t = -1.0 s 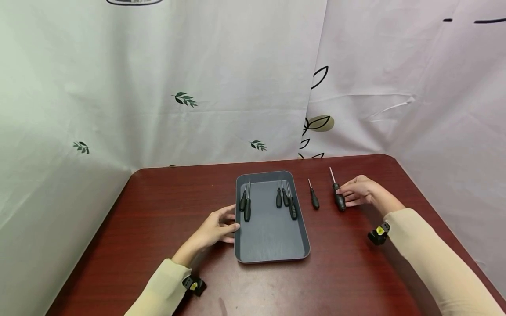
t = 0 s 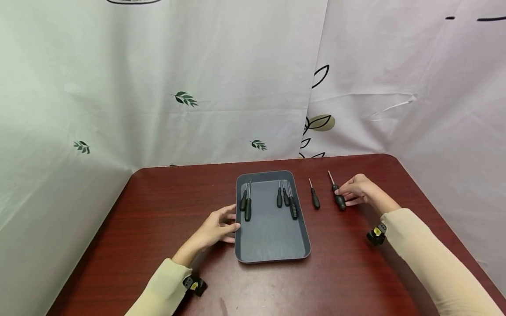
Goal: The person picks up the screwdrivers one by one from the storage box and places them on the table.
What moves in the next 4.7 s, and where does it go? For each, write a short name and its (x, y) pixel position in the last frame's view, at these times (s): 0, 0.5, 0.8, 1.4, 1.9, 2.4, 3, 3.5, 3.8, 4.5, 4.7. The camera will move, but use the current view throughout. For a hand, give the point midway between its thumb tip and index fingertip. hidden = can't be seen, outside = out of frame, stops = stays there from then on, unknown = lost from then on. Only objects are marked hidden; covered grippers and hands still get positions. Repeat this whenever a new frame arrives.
right hand: (336, 194) (338, 194) (338, 193) (340, 187) (337, 183) (322, 179) (305, 178) (288, 178) (284, 180) (272, 184) (268, 187)

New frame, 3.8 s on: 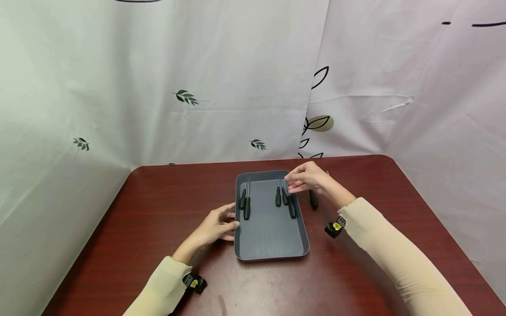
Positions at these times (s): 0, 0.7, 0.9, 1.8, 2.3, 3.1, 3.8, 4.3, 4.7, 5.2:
right hand: (284, 179) (271, 183) (268, 186) (251, 196) (244, 202) (243, 206) (244, 209) (245, 207) (247, 205) (249, 200)

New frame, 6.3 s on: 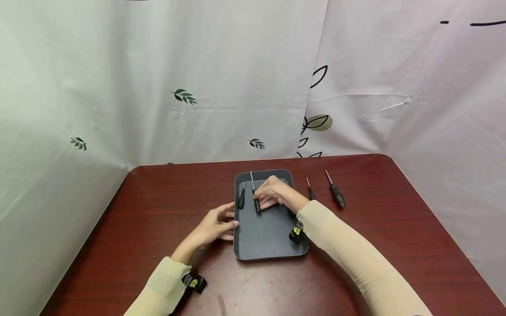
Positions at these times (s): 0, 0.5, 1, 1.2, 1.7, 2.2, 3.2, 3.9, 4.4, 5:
long screwdriver with straight black handle: (256, 199) (257, 200) (259, 200) (261, 201) (264, 201) (265, 201) (270, 199) (276, 196) (280, 195) (286, 193)
right hand: (250, 199) (251, 198) (254, 199) (255, 199) (258, 199) (260, 199) (266, 198) (273, 194) (277, 193) (283, 191)

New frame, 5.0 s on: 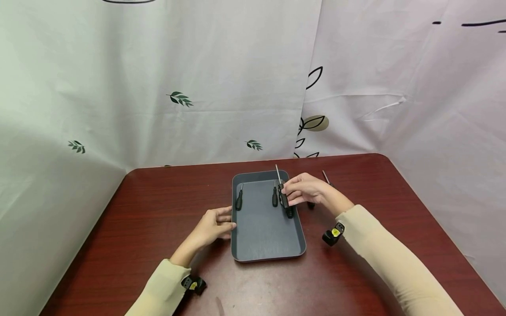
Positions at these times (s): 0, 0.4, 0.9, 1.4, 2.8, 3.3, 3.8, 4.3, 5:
long screwdriver with straight black handle: (283, 194) (289, 194) (298, 193) (307, 192) (338, 189) (347, 188) (353, 188) (357, 188) (359, 191)
right hand: (280, 192) (287, 191) (295, 190) (303, 190) (336, 186) (346, 184) (352, 186) (357, 187) (358, 189)

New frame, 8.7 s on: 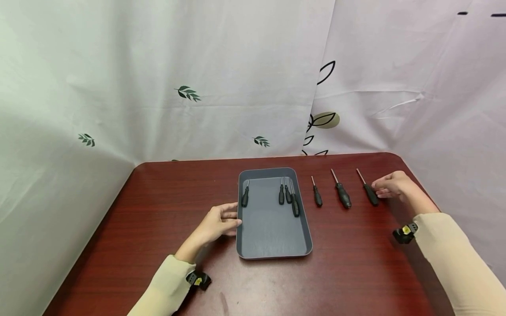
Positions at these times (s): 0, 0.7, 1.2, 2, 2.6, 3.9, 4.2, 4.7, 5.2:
right hand: (373, 188) (363, 178) (354, 177) (336, 174) (314, 171) (273, 177) (267, 180) (257, 183) (247, 189)

